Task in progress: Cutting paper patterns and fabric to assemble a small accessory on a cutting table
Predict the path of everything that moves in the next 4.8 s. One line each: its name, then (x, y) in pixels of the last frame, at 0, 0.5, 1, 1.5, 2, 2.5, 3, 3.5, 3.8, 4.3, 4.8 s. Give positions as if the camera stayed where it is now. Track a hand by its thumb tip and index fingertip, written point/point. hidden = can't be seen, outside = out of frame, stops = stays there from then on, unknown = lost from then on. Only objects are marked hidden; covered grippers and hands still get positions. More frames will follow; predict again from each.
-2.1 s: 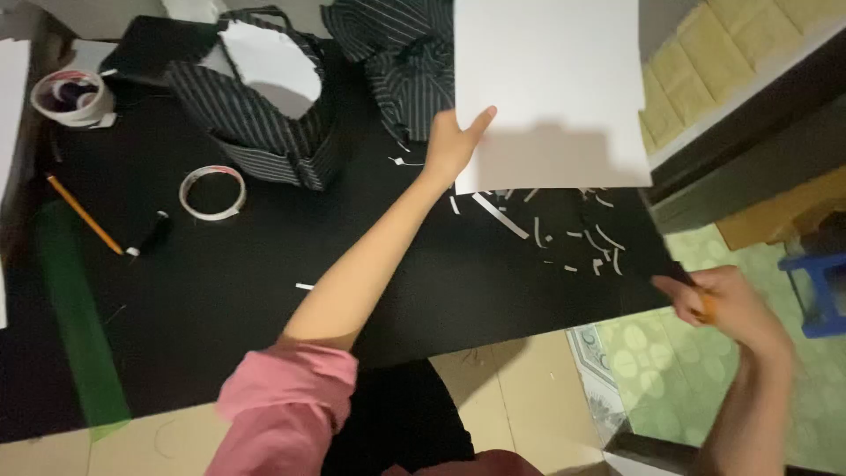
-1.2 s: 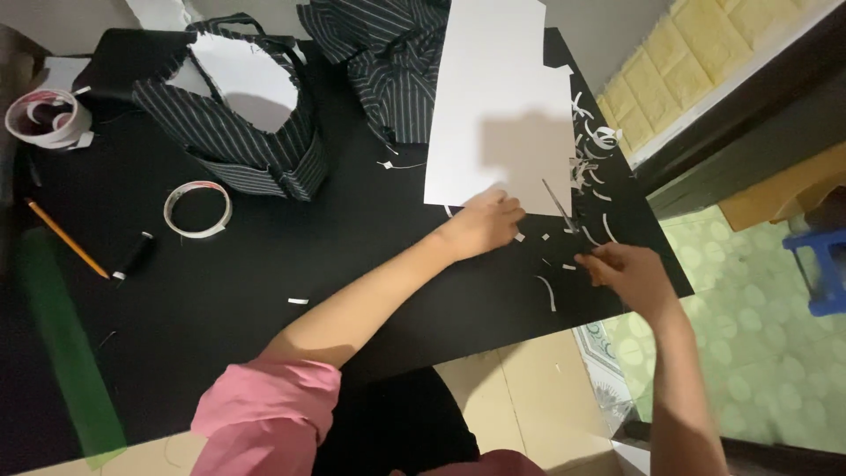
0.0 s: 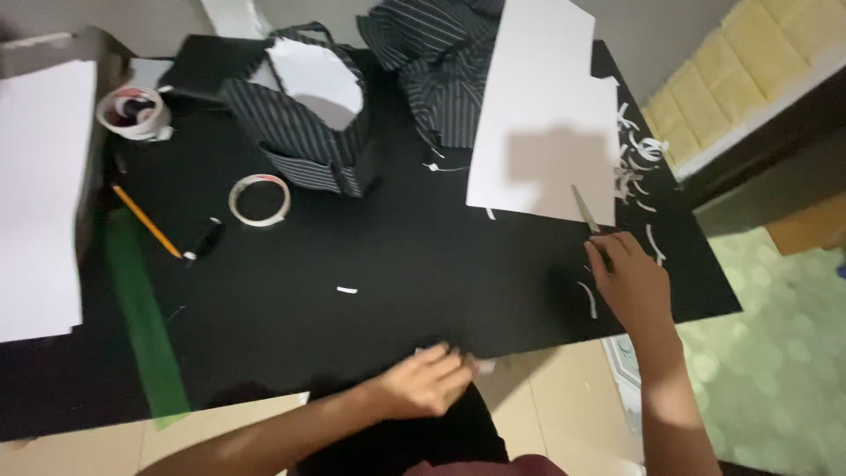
narrow white paper strip: (476, 365) (405, 178) (441, 87) (349, 80) (316, 92) (305, 92) (319, 92) (253, 146) (196, 234) (142, 232) (71, 274)
small pinstriped bag with white lining: (304, 115) (304, 115) (284, 121) (337, 127) (326, 136) (326, 136) (326, 136) (326, 136) (317, 108) (299, 15) (340, 43)
left hand: (469, 384)/(478, 365) (420, 188)/(401, 164) (322, 78)/outside (298, 120)/(315, 92) (325, 120)/(320, 112) (305, 99)/(306, 98) (303, 101)/(314, 99) (260, 166)/(262, 169) (198, 242)/(203, 246) (148, 253)/(156, 254) (97, 283)/(103, 285)
right hand: (590, 249)/(594, 243) (431, 164)/(425, 175) (483, 37)/(473, 41) (382, 81)/(371, 60) (337, 90)/(330, 83) (331, 118)/(327, 91) (344, 107)/(343, 93) (335, 144)/(326, 126) (337, 99)/(345, 83) (318, 33)/(319, 2) (276, 92)/(266, 32)

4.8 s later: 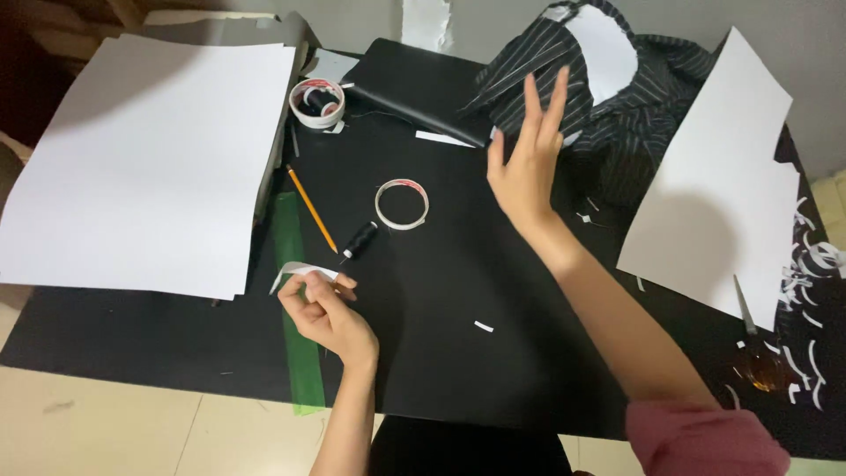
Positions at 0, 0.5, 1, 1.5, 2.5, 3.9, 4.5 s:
narrow white paper strip: (304, 271) (290, 275) (358, 253) (528, 229) (581, 186) (499, 237) (470, 273)
loose black pinstriped fabric: (654, 112) (654, 112) (654, 112) (654, 112) hidden (689, 189) (636, 248)
left hand: (310, 280)/(312, 282) (303, 273)/(304, 278) (361, 259)/(355, 262) (547, 261)/(548, 263) (593, 210)/(615, 213) (494, 217)/(507, 210) (478, 288)/(474, 253)
right hand: (500, 129)/(529, 78) (468, 229)/(465, 194) (621, 207)/(646, 185) (651, 202)/(708, 181) unknown

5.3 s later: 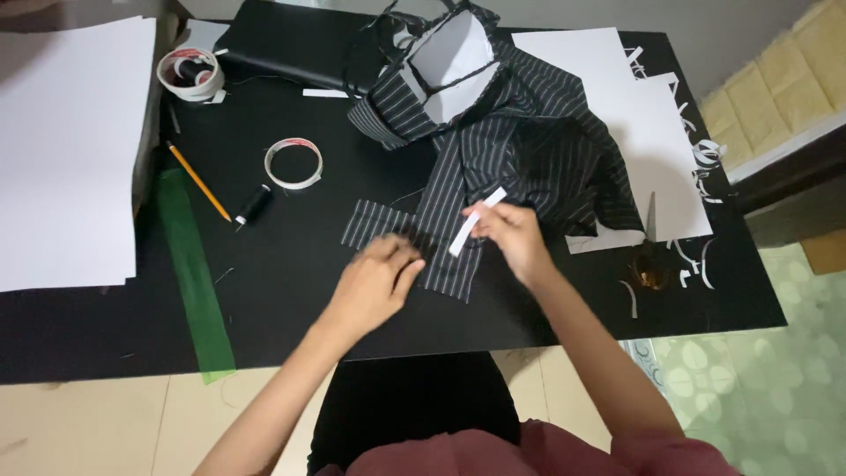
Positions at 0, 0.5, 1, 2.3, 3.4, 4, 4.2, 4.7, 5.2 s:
orange-handled scissors: (649, 249) (649, 249) (649, 249) (649, 249) (647, 252) (673, 330) (569, 342) (522, 313) (509, 310)
narrow white paper strip: (477, 221) (470, 214) (477, 238) (479, 249) (479, 242) stops
left hand: (423, 266)/(422, 269) (447, 312)/(441, 267) (469, 336)/(468, 282) (474, 275)/(479, 253) (485, 269)/(477, 228) stops
right hand: (478, 210)/(468, 216) (467, 209)/(468, 203) (480, 234)/(479, 227) (490, 209)/(486, 194) (646, 271)/(656, 268) (626, 353)/(615, 381) (559, 344)/(549, 367) (505, 319)/(530, 352) (487, 309)/(514, 346)

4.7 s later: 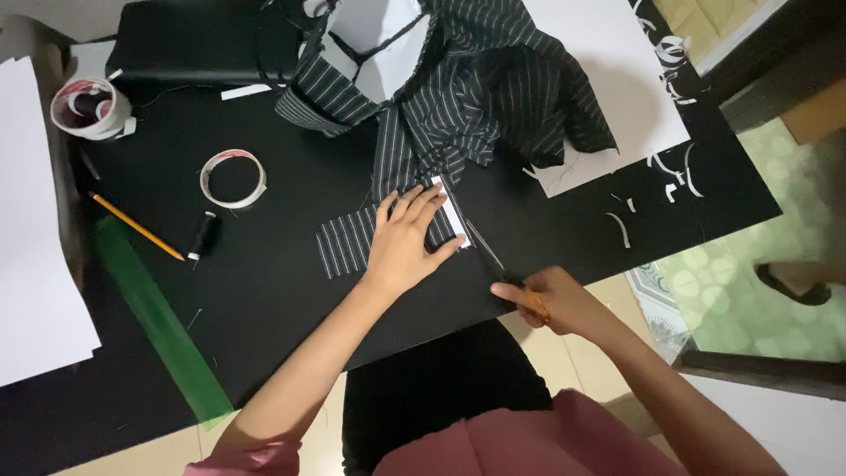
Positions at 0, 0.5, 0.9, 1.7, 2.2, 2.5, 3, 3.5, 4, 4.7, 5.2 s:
orange-handled scissors: (509, 278) (495, 277) (489, 268) (486, 263) (481, 258) (476, 251) (474, 254) (507, 278) (490, 280) (465, 257) (466, 259)
narrow white paper strip: (451, 213) (450, 211) (449, 209) (448, 209) (448, 208) (446, 209) (445, 208) (440, 219) (434, 202) (437, 207) (432, 211)
left hand: (464, 241)/(445, 199) (463, 239)/(444, 197) (463, 238)/(444, 196) (461, 237)/(442, 191) (461, 238)/(430, 175) (461, 239)/(426, 172) (461, 239)/(425, 172) (443, 247)/(437, 201) (452, 244)/(445, 249) (446, 247)/(440, 256) (444, 244)/(439, 254)
right hand: (493, 288)/(527, 314) (472, 282)/(509, 313) (470, 277)/(505, 307) (470, 263)/(498, 305) (469, 265)/(494, 304) (461, 254)/(491, 300) (460, 260)/(491, 305) (495, 277)/(518, 325) (475, 288)/(504, 328) (451, 258)/(469, 301) (451, 262)/(471, 299)

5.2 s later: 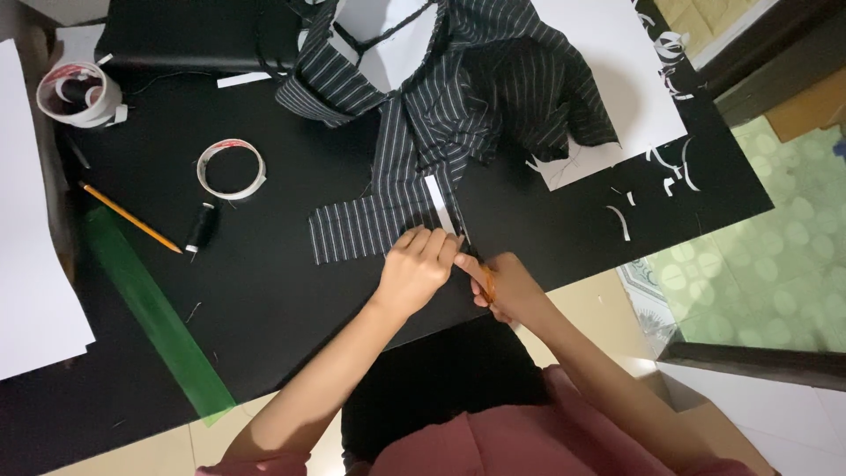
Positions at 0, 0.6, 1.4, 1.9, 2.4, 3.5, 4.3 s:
orange-handled scissors: (472, 254) (473, 241) (472, 232) (472, 221) (469, 217) (468, 208) (484, 178)
narrow white paper strip: (439, 205) (443, 204) (444, 204) (445, 205) (443, 206) (444, 213) (442, 227)
left hand: (452, 239)/(446, 248) (459, 235)/(446, 252) (460, 239)/(450, 249) (462, 237)/(454, 246) (460, 239)/(452, 248) (462, 245)/(452, 258) (443, 239)/(437, 203)
right hand: (456, 257)/(476, 294) (459, 240)/(473, 289) (456, 235)/(477, 275) (456, 216)/(475, 259) (457, 216)/(477, 253) (455, 206)/(477, 247) (450, 203)/(466, 199)

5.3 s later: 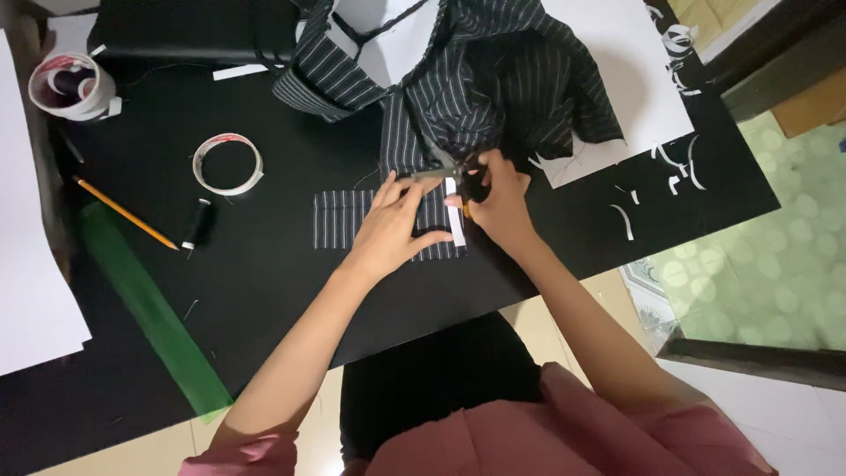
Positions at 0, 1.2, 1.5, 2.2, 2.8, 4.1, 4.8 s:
orange-handled scissors: (459, 175) (532, 171) (531, 182) (510, 160) (510, 158) (507, 160) (453, 185)
left hand: (457, 241)/(434, 189) (462, 245)/(452, 194) (462, 246)/(454, 194) (465, 245)/(454, 194) (465, 245)/(455, 193) (465, 246)/(454, 194) (462, 250)/(438, 179)
right hand: (445, 203)/(477, 169) (519, 204)/(535, 204) (533, 201)/(574, 202) (517, 182)/(551, 163) (515, 177)/(555, 158) (509, 185)/(548, 162) (456, 216)/(479, 202)

